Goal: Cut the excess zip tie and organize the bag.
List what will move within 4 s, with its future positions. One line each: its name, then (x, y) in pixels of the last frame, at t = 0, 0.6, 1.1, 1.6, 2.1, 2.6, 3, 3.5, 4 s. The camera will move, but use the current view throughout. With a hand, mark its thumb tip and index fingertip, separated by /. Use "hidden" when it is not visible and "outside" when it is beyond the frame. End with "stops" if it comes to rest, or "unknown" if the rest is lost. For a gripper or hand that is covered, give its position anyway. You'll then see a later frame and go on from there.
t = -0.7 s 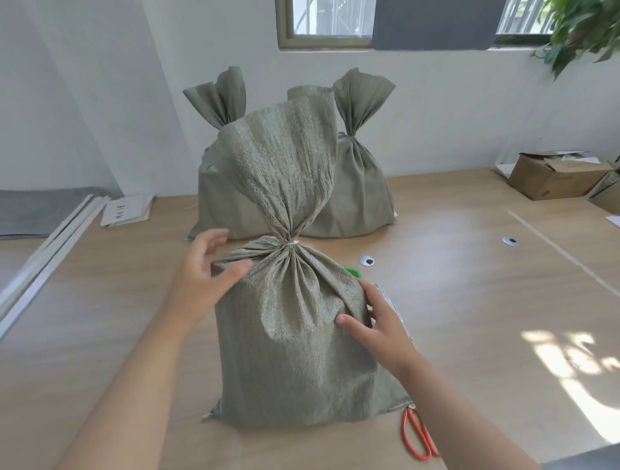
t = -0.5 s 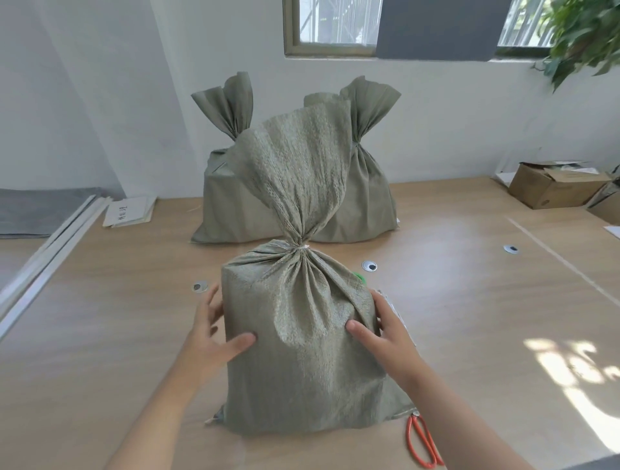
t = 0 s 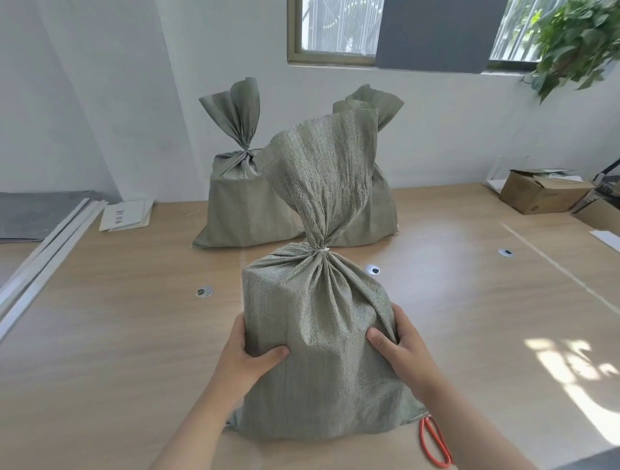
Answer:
gray-green woven sack tied with a zip tie: (320, 320) (318, 308) (449, 292) (537, 254) (563, 223) (585, 189) (558, 173) (509, 164) (483, 162)
left hand: (289, 356)/(269, 315) (281, 348)/(259, 302) (424, 334)/(373, 289) (522, 283)/(465, 246) (537, 246)/(505, 219) (567, 214)/(541, 197) (553, 189)/(516, 177) (500, 181)/(474, 166) (478, 176)/(451, 164)
right hand: (366, 331)/(368, 308) (374, 323)/(374, 296) (515, 298)/(499, 274) (602, 254)/(580, 240) outside/(603, 209) outside/(614, 183) (590, 174)/(580, 163) (534, 166)/(528, 156) (504, 165)/(499, 157)

